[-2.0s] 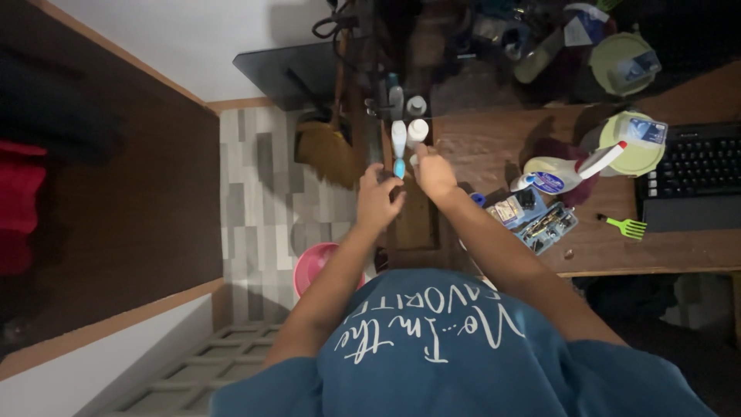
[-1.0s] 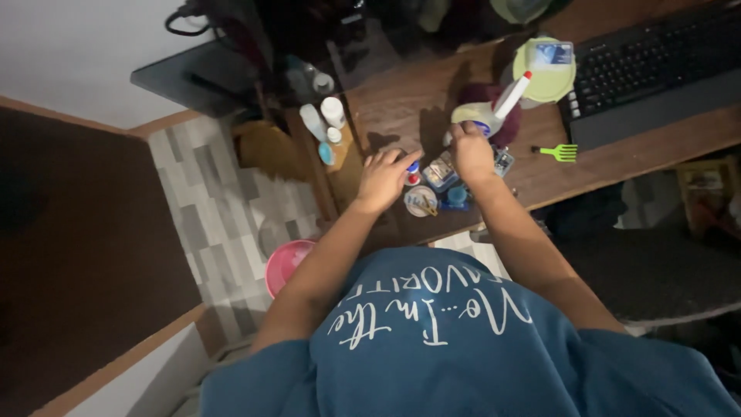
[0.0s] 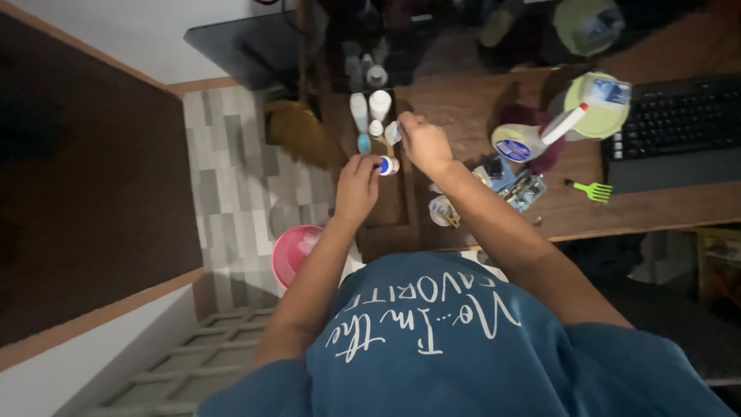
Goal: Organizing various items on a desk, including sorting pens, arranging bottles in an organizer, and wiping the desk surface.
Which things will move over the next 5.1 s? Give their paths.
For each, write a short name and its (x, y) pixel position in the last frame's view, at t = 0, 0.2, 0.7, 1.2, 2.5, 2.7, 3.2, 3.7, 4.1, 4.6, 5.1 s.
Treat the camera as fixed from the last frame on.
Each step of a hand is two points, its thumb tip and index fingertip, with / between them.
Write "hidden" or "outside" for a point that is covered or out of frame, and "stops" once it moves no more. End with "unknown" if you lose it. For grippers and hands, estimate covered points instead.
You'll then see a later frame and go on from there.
white bottle with wide dark blue cap: (387, 166) (378, 162) (379, 141) (379, 128) (382, 139) stops
small white bottle with red cap: (440, 181) (440, 181) (440, 181) (440, 181) (387, 133) (401, 140) stops
clear compartment box of metal parts: (523, 191) (523, 191) (523, 191) (523, 191) (523, 191) (523, 191) (523, 191) (523, 191) (517, 197) (532, 198) (477, 191)
small clear box of beige sticks: (482, 175) (482, 175) (482, 175) (482, 175) (482, 175) (482, 175) (482, 175) (484, 184) (460, 169) (456, 162) (456, 162)
left hand: (377, 169)/(379, 160) (374, 166)/(375, 156) (374, 149)/(379, 143) (375, 136)/(378, 131) (376, 179)/(367, 146) (377, 183)/(370, 153) (448, 205)/(453, 180) (465, 202)/(479, 169) (451, 186)/(450, 155) (494, 189)/(490, 174) (460, 185)/(462, 178)
right hand: (404, 130)/(402, 123) (399, 126)/(396, 120) (395, 125)/(391, 117) (413, 130)/(416, 116) (384, 136)/(390, 127) (407, 140)/(415, 125) (530, 199)/(538, 189) (535, 187)/(550, 172) (536, 185)/(540, 180) (552, 187)/(557, 184) (479, 191)/(487, 172)

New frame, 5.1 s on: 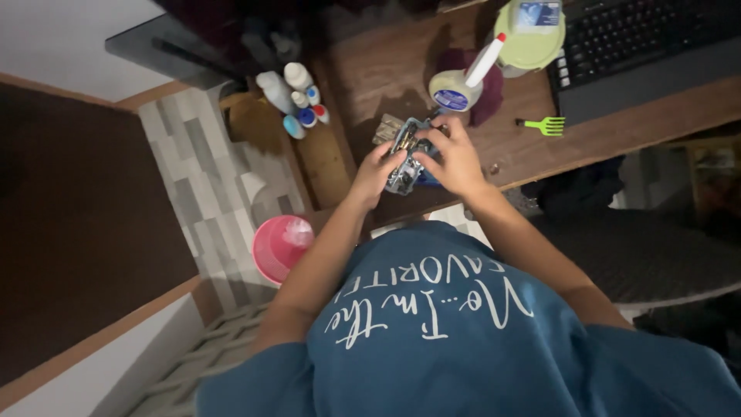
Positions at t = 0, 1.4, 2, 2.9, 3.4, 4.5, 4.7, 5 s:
clear compartment box of metal parts: (408, 156) (392, 166) (392, 158) (393, 150) (396, 165) (392, 154) (389, 152) (379, 156)
left hand: (404, 154)/(408, 146) (380, 139)/(397, 136) (381, 140)/(395, 139) (391, 153)/(393, 138) (394, 159)/(399, 138) (384, 142)/(392, 139) (384, 145)/(389, 132) (381, 162)/(379, 141)
right hand: (417, 156)/(421, 134) (396, 161)/(396, 147) (406, 179)/(396, 173) (400, 182)/(399, 172) (400, 139)/(404, 125) (412, 133)/(410, 124) (409, 133)/(413, 122) (398, 128)/(399, 115)

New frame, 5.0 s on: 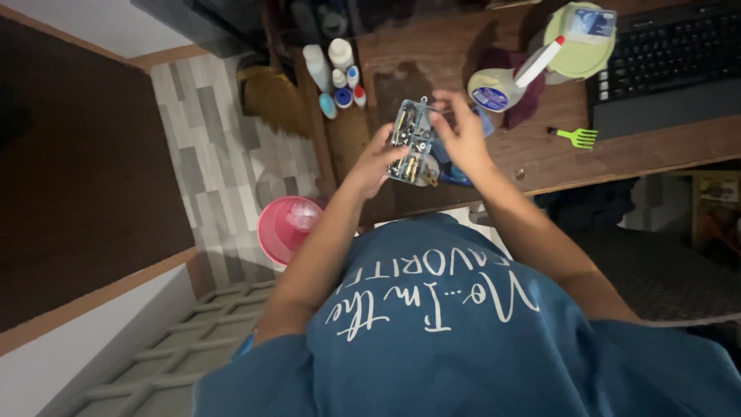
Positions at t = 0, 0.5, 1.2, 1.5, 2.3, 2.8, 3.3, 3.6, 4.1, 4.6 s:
clear compartment box of metal parts: (412, 141) (358, 146) (355, 162) (348, 146) (345, 174) (345, 174) (345, 174) (345, 174) hidden hidden
translucent blue plastic lid: (482, 122) (482, 122) (482, 122) (482, 122) (466, 126) (461, 127) (361, 146) (344, 166) (353, 169) (352, 157)
small black gadget: (474, 120) (474, 120) (474, 120) (474, 120) (506, 123) (520, 138) stops
left hand: (407, 149)/(407, 127) (339, 148)/(332, 135) (344, 177)/(345, 149) (357, 165)/(359, 136) (441, 158)/(441, 115) (443, 161)/(439, 113) (339, 168)/(322, 145) (353, 185)/(333, 149) (364, 192)/(352, 146) (362, 193)/(354, 153)
right hand: (432, 116)/(434, 102) (366, 112)/(360, 106) (367, 139)/(368, 139) (401, 137)/(394, 124) (490, 144)/(495, 127) (467, 131)/(472, 121) (383, 127)/(380, 109) (368, 139)/(362, 122) (369, 145)/(367, 132) (429, 155)/(449, 109)

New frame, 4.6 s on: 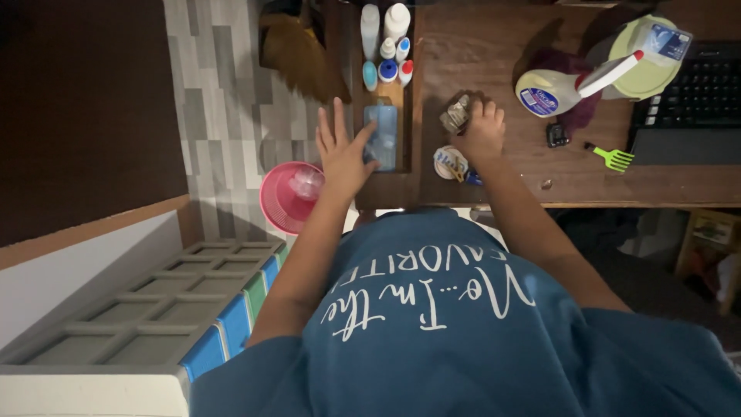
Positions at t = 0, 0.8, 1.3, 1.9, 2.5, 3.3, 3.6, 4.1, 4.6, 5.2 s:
small clear box of beige sticks: (457, 114) (377, 153) (374, 152) (372, 153) (373, 154) (379, 156) stops
small black gadget: (557, 136) (557, 136) (557, 136) (557, 136) (557, 136) (557, 136) (557, 136) (557, 136) (553, 131) (468, 152)
small round blue jar: (487, 162) (487, 162) (487, 162) (487, 162) (487, 162) (497, 157) (511, 131) stops
small dark blue stick with white label: (474, 178) (474, 178) (474, 178) (474, 178) (474, 178) (474, 178) (474, 178) (530, 154) (529, 133) (550, 129)
left hand: (376, 168)/(375, 124) (371, 150)/(373, 127) (366, 155)/(371, 124) (358, 128)/(361, 101) (364, 157)/(365, 135) (436, 154)/(441, 133) (437, 157)/(445, 143) (436, 161)/(442, 142) (444, 162)/(450, 141) (466, 163)/(466, 144)
right hand: (448, 139)/(478, 94) (390, 170)/(377, 123) (384, 162)/(374, 127) (378, 157)/(377, 135) (380, 153)/(377, 135) (481, 169)/(494, 143) (483, 161)/(487, 149) (513, 165)/(524, 152) (516, 143)/(527, 131) (529, 138)/(534, 135)

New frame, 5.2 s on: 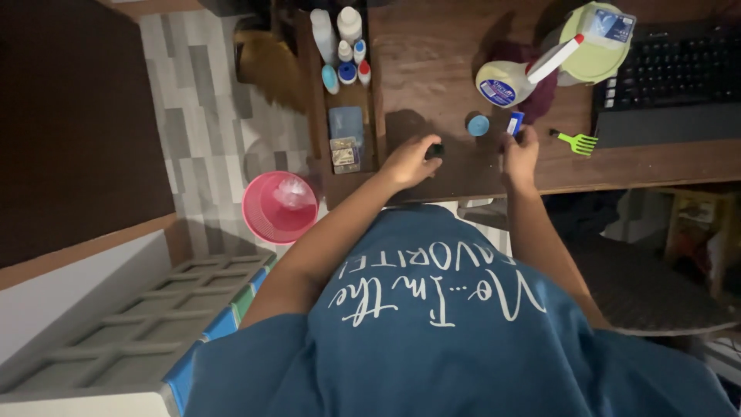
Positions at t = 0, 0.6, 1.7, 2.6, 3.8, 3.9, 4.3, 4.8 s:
small black gadget: (434, 151) (402, 142) hidden hidden hidden hidden hidden hidden
small round blue jar: (478, 125) (478, 125) (478, 125) (478, 125) hidden hidden (429, 125) hidden
small dark blue stick with white label: (515, 124) (444, 137) (404, 109) (392, 120) hidden hidden hidden hidden
left hand: (439, 161)/(438, 142) (409, 146)/(411, 129) (379, 132)/(378, 120) (367, 168)/(366, 160) (362, 144)/(367, 123) (366, 137)/(370, 115) (362, 136)/(363, 122) (336, 149)/(336, 119)
right hand: (503, 134)/(507, 131) (432, 150)/(449, 129) (399, 117)/(400, 108) (399, 132)/(394, 119) (459, 140)/(465, 120) (465, 141)/(469, 119) (426, 137)/(437, 111) (363, 114)/(353, 94)

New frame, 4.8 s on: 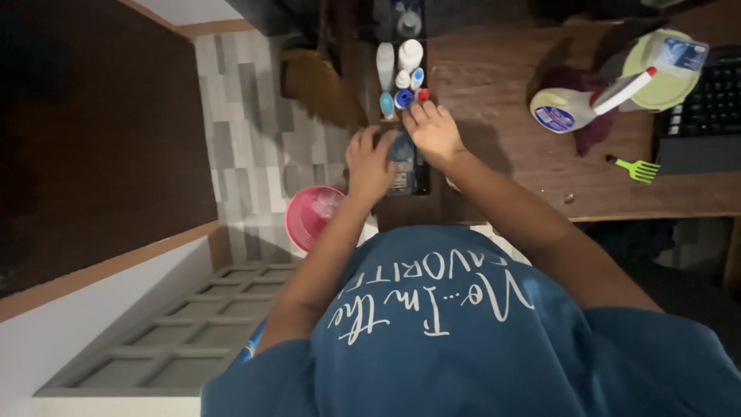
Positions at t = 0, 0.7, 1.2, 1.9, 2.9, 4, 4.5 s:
round white tin with blue lettering: (462, 173) (462, 173) (462, 173) (453, 172) (358, 103) hidden hidden
yellow clothespin: hidden hidden (467, 193) (516, 127) stops
left hand: (388, 163)/(391, 134) (398, 162)/(399, 135) (430, 168)/(438, 148) (433, 167)/(440, 151) (366, 117)/(359, 92) (356, 93)/(349, 82) (478, 158)/(492, 144)
right hand: (415, 129)/(406, 110) (417, 140)/(414, 127) (460, 203)/(469, 184) (454, 171)/(463, 151) (369, 122)/(367, 110) (408, 128)/(403, 120) (553, 158)/(557, 147)

